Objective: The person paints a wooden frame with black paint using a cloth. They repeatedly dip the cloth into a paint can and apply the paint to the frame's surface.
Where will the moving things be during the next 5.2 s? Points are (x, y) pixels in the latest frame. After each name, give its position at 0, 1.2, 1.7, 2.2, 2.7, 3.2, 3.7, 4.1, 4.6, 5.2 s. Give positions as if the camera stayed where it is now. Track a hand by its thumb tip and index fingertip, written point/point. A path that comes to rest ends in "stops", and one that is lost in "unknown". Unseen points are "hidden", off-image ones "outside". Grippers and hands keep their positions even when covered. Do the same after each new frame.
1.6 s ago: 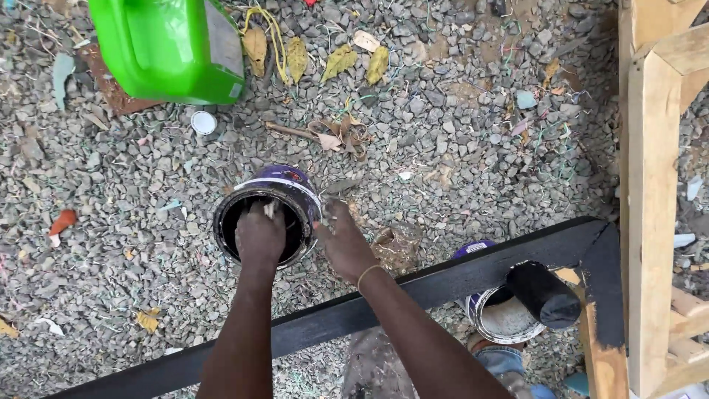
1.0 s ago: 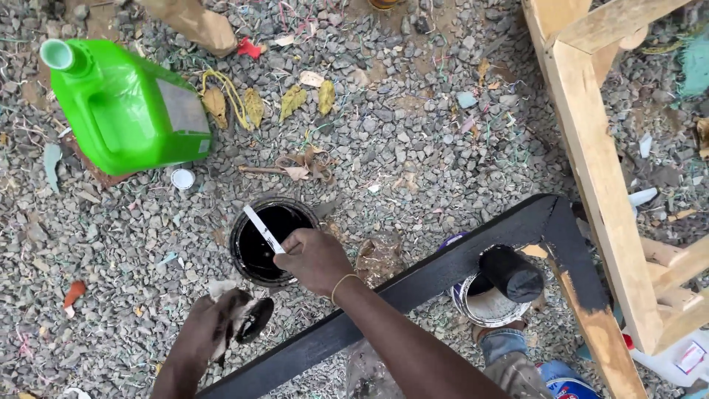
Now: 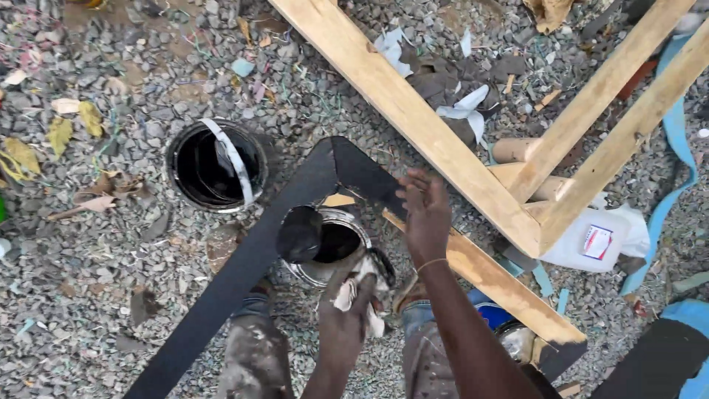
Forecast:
paint-stained cloth pad: (366, 288) (354, 177) (376, 196) (443, 254) (485, 265) (487, 304) (502, 311) (203, 248) hidden hidden
left hand: (373, 278)/(363, 254) (348, 192)/(353, 164) (365, 208)/(375, 183) (428, 268)/(444, 237) (471, 262)/(485, 249) (475, 309)/(490, 293) (485, 315)/(499, 298) (206, 257)/(196, 235) (222, 166)/(219, 154) (223, 184)/(213, 190)
right hand: (411, 183)/(409, 173) (472, 220)/(474, 205) (488, 229)/(478, 224) (537, 244)/(494, 251) (547, 238)/(501, 244) (536, 240)/(505, 243) (550, 236)/(523, 233) (379, 182)/(366, 182) (200, 154)/(229, 129) (215, 173)/(240, 143)

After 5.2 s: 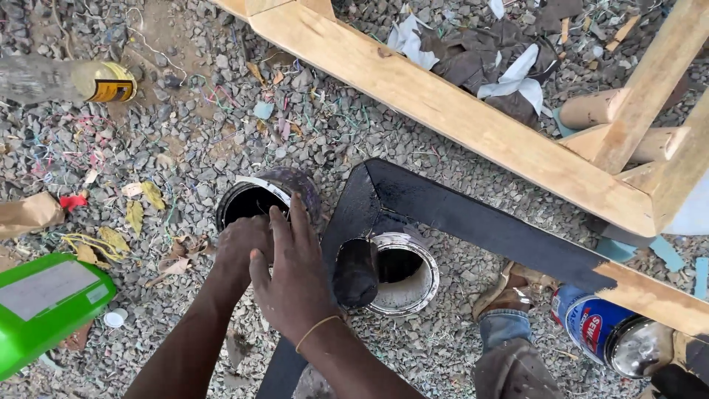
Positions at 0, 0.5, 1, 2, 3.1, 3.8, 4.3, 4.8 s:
paint-stained cloth pad: hidden (276, 227) (364, 224) hidden (336, 222) (319, 265) (317, 283) (336, 325)
purple can of black paint with white handle: (264, 206) (273, 218) stops
left hand: (272, 238)/(265, 244) (280, 239)/(273, 215) (380, 230)/(359, 208) (390, 251)/(393, 226) (354, 218)/(335, 229) (316, 260)/(310, 260) (310, 303)/(309, 290) (317, 325)/(340, 322)
right hand: (254, 249)/(272, 208) (324, 328)/(314, 313) (376, 300)/(405, 299) (354, 302)/(384, 293) (348, 295)/(378, 296) (381, 277)/(414, 235) (357, 287)/(383, 249) (361, 284)/(380, 244)

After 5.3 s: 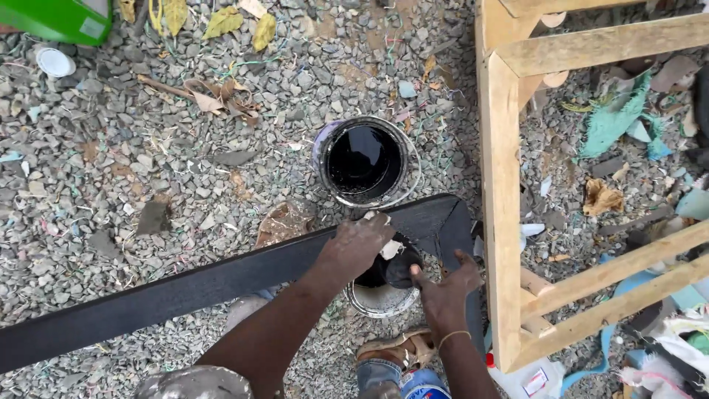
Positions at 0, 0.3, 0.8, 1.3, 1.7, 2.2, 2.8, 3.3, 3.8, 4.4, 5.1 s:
paint-stained cloth pad: (387, 243) (374, 253) (416, 229) (362, 242) (368, 268) (378, 259) (381, 293) (411, 308) (348, 296) (387, 162) outside
left hand: (369, 240)/(384, 241) (355, 248)/(367, 250) (392, 241)/(421, 236) (361, 248)/(337, 241) (356, 283)/(369, 253) (367, 274)/(364, 239) (394, 326)/(364, 293) (404, 303)/(413, 299) (350, 291)/(339, 279) (392, 157)/(373, 176) outside
right hand: (417, 272)/(455, 254) (417, 270)/(457, 258) (416, 272)/(458, 259) (417, 269)/(460, 257) (419, 273)/(460, 258) (420, 277)/(463, 261) (419, 272)/(458, 257) (427, 272)/(466, 253) (425, 272)/(471, 256) (483, 319)/(478, 304) outside

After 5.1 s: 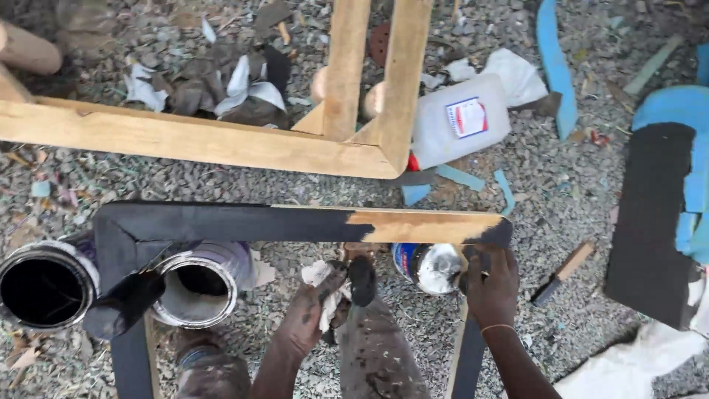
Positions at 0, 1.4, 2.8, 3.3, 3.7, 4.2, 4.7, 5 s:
paint-stained cloth pad: (339, 284) (486, 242) (535, 240) (455, 224) (443, 219) (537, 237) (379, 235) (536, 247)
left hand: (328, 299)/(340, 281) (479, 251)/(486, 231) (519, 243)/(525, 230) (450, 234)/(453, 215) (433, 230)/(435, 215) (521, 238)/(527, 226) (378, 244)/(378, 227) (517, 245)/(524, 239)
right hand: (477, 259)/(476, 249) (528, 247)/(529, 244) (559, 233)/(529, 228) (556, 232)/(526, 224) (553, 237)/(526, 227) (548, 239)/(526, 229) (543, 247)/(535, 238) (557, 245)/(533, 234)

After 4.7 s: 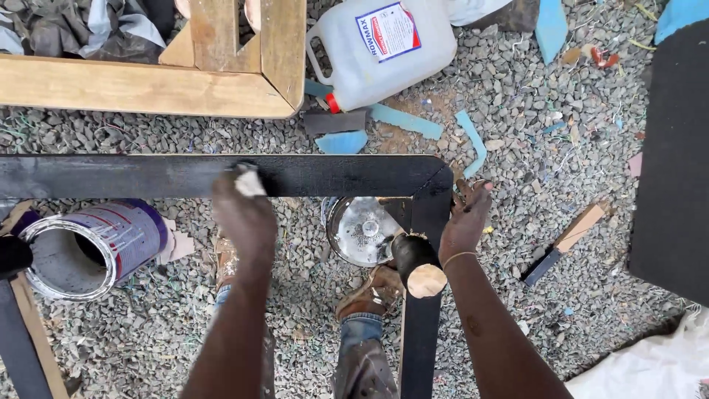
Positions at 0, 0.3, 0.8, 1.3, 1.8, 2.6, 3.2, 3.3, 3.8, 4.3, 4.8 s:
paint-stained cloth pad: (248, 181) (478, 194) (186, 174) (457, 165) (353, 184) (180, 166) outside (83, 166) outside outside outside
left hand: (251, 193)/(244, 170) (453, 193)/(464, 185) (193, 191)/(184, 177) (436, 169)/(449, 158) (347, 197)/(347, 173) (184, 180)/(169, 156) outside (72, 185)/(68, 161) outside outside outside
right hand: (488, 194)/(488, 186) (505, 189)/(484, 180) (484, 199)/(484, 191) (481, 215)/(470, 206) (462, 223)/(459, 211) (403, 119)/(436, 100) (166, 106)/(203, 90) (157, 111)/(194, 96) outside outside outside

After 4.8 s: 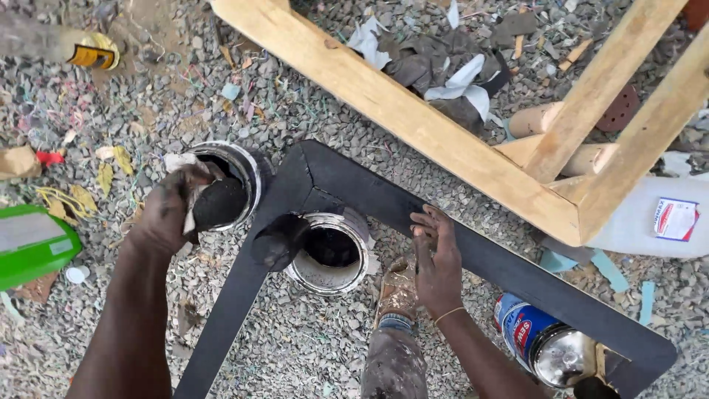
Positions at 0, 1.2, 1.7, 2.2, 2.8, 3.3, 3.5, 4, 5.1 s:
paint-stained cloth pad: (208, 197) (587, 254) hidden hidden hidden hidden (590, 274) (613, 286) (552, 245)
left hand: (193, 182)/(215, 182) (586, 279)/(574, 268) (660, 341)/(650, 339) (432, 189)/(413, 189) (409, 176)/(405, 171) (585, 272)/(577, 277) (583, 267)/(575, 265) (606, 291)/(590, 284) (552, 264)/(546, 247)
right hand: (422, 229)/(424, 207) (700, 374)/(667, 354) outside/(650, 378) outside (614, 235)/(589, 234) (666, 229)/(629, 234) (702, 242)/(663, 244) outside/(688, 320) outside/(679, 329)

